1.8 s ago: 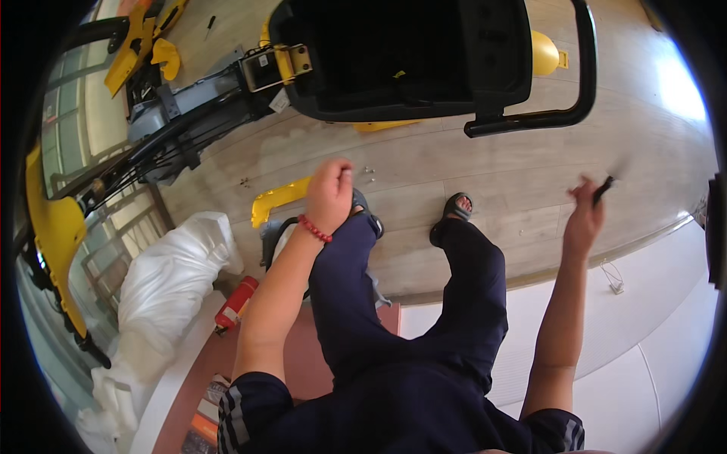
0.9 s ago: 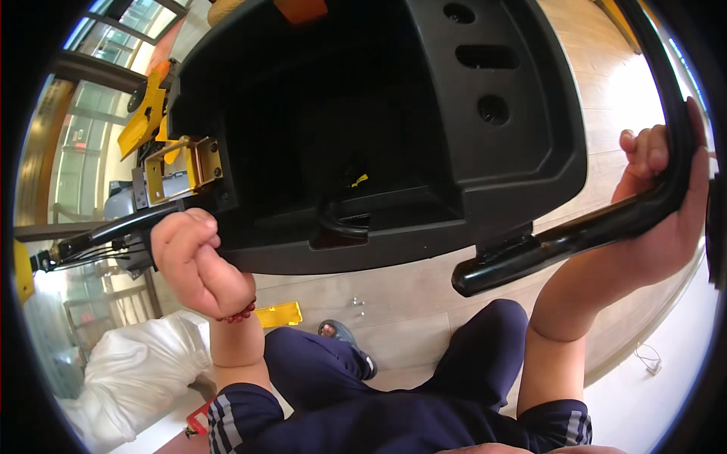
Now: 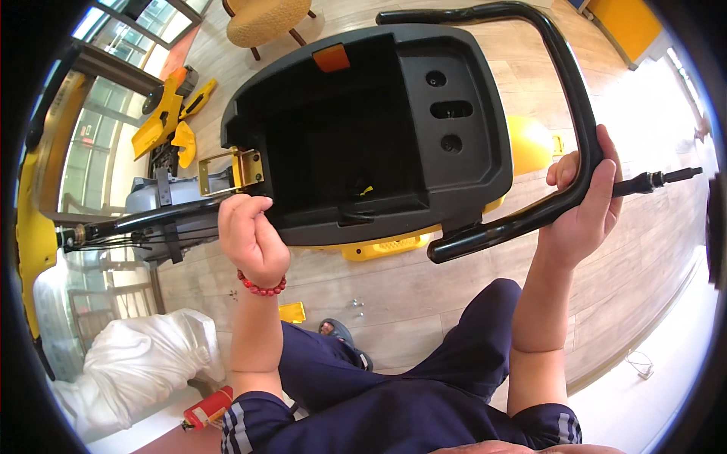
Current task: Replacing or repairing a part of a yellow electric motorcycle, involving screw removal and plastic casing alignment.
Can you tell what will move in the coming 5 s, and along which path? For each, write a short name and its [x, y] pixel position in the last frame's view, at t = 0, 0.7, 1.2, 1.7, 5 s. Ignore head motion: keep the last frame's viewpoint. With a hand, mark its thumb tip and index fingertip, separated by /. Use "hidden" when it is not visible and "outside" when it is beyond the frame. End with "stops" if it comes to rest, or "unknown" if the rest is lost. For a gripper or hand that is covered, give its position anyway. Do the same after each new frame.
black flexible-shaft screwdriver: [645, 182] [580, 122] outside [431, 44] hidden
left hand: [256, 213]/[265, 200] [254, 204]/[263, 195] [263, 191]/[273, 183] [367, 25]/[394, 18] [440, 59]/[448, 59]
right hand: [610, 167]/[592, 126] [582, 152]/[589, 135] [551, 18]/[533, 4] outside unknown

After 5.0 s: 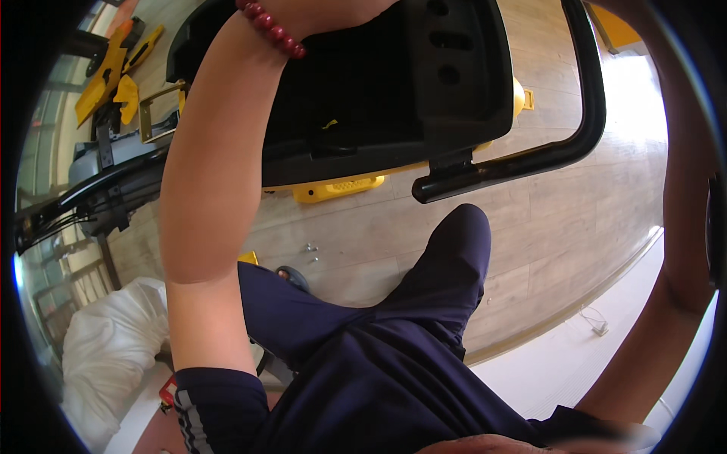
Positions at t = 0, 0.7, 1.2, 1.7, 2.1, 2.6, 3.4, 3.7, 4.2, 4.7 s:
black flexible-shaft screwdriver: hidden hidden hidden [541, 184] [454, 196] [429, 205] [427, 202] [419, 184] [411, 193] [413, 194]
small black screw: [311, 193] [311, 193] [311, 193] [311, 193] hidden hidden hidden [371, 165] [381, 169] [389, 172]

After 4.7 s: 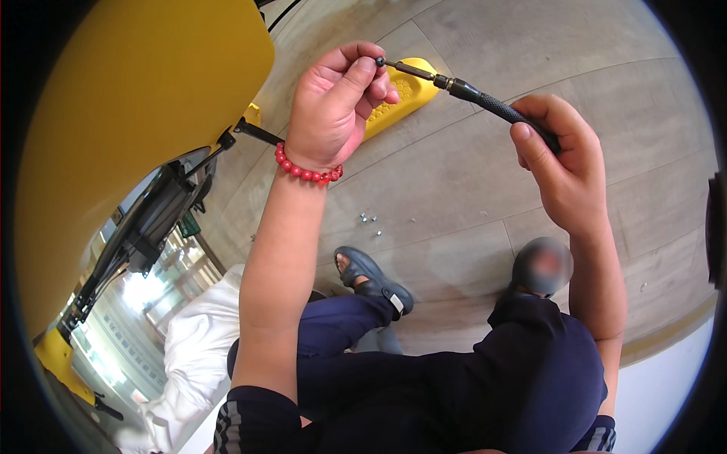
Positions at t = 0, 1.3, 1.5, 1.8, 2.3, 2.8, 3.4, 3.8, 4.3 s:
black flexible-shaft screwdriver: [475, 95] [344, 30] [333, 29] [324, 23] [324, 20] [329, 19] [331, 28] [333, 26] [333, 19]
left hand: [363, 63]/[380, 54] outside outside outside outside outside [294, 7]/outside outside outside
right hand: [512, 126]/[514, 120] [372, 60]/[383, 62] [356, 60]/[369, 63] [344, 52]/[357, 54] [344, 49]/[353, 51] [345, 46]/[355, 49] [346, 32]/[329, 52] [359, 29]/[342, 48] [348, 28]/[344, 57]

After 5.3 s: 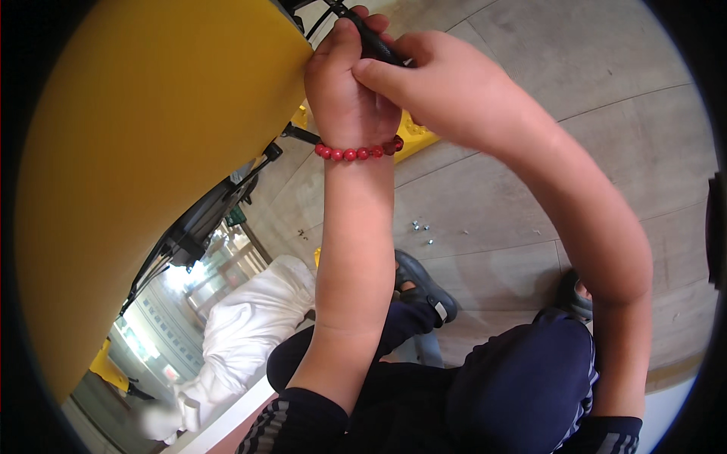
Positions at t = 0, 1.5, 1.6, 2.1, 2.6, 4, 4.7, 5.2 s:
black flexible-shaft screwdriver: [370, 39] [386, 36] [383, 41] [380, 41] [375, 35] [375, 37] [368, 38] [371, 42]
left hand: [338, 22]/[361, 13] [348, 10]/[368, 8] [352, 5]/[375, 3] [345, 12]/[365, 8] [341, 12]/[363, 8] [338, 17]/[367, 11] [333, 19]/[365, 16] [332, 18]/[367, 14]
right hand: [373, 57]/[401, 87] [398, 36]/[404, 57] [398, 42]/[392, 63] [396, 40]/[386, 72] [382, 63]/[392, 79] [388, 76]/[407, 72] [394, 49]/[384, 83] [397, 52]/[380, 79]

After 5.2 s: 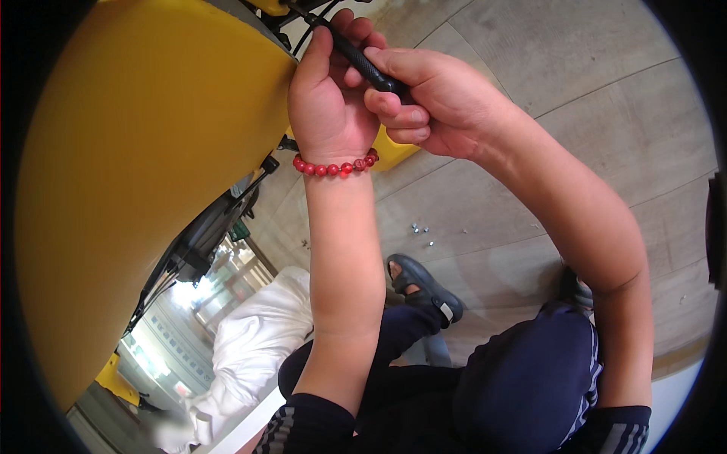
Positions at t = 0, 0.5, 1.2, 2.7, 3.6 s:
black flexible-shaft screwdriver: [349, 50] [356, 37] [343, 51] [351, 52] [339, 29]
left hand: [310, 31]/[343, 24] [324, 24]/[355, 21] stops
right hand: [374, 57]/[359, 85] [369, 59]/[370, 89] [364, 66]/[364, 96] [364, 71]/[387, 76] [351, 43]/[365, 83]

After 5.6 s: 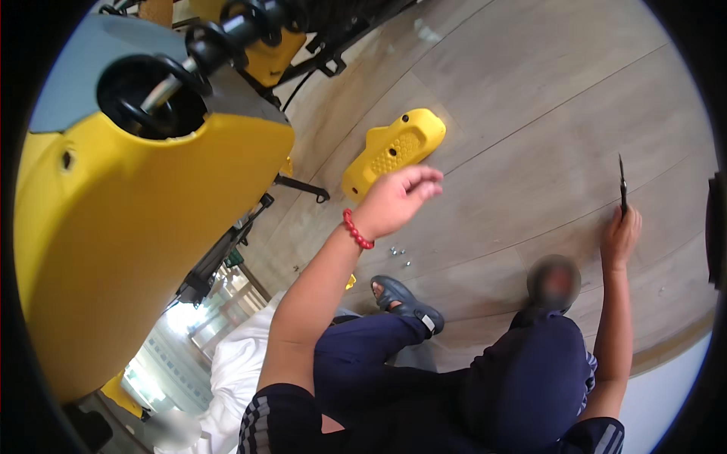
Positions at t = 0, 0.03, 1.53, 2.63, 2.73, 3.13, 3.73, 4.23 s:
yellow plastic rear fender: [270, 57] [270, 57] [270, 57] outside outside outside hidden hidden
right hand: [611, 204]/[616, 200] [618, 212]/[623, 208] [693, 337]/[682, 334] unknown

